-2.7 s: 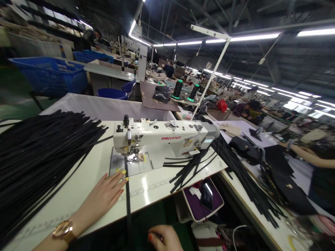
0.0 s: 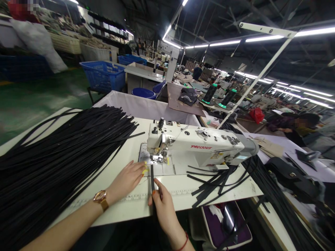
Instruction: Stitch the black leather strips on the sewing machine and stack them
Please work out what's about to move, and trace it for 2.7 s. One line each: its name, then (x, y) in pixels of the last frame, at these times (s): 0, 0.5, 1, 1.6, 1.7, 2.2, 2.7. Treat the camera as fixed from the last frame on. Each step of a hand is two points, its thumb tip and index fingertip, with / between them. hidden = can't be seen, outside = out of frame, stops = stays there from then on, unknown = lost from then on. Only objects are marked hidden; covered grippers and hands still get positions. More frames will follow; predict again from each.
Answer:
black leather strip: (153, 192) (150, 195) (149, 199) (151, 201) (152, 200) (152, 184) (153, 176)
small thread snips: hidden (157, 175) (157, 176) (158, 178) (159, 179) (160, 198) (151, 191)
right hand: (154, 190)/(154, 179) (152, 176)/(149, 172) (152, 176)/(148, 173) (153, 179)/(151, 171) (153, 180)/(151, 172) (158, 197)/(153, 189) (149, 178)/(146, 179)

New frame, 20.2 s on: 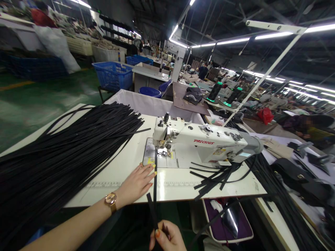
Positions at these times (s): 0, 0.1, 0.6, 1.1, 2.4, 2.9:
black leather strip: (155, 178) (155, 175) (155, 166) (156, 155) hidden hidden
black leather strip: (154, 218) (163, 204) (171, 183) (171, 182) (157, 180) (155, 183)
left hand: (151, 183)/(157, 175) (151, 183)/(156, 175) (151, 181)/(157, 172) (152, 174)/(157, 166) (151, 164)/(155, 158) (152, 164)/(157, 158)
right hand: (156, 232)/(151, 241) (164, 215)/(159, 222) (171, 188)/(169, 197) (171, 188)/(168, 194) (157, 171)/(155, 163) (156, 167)/(153, 169)

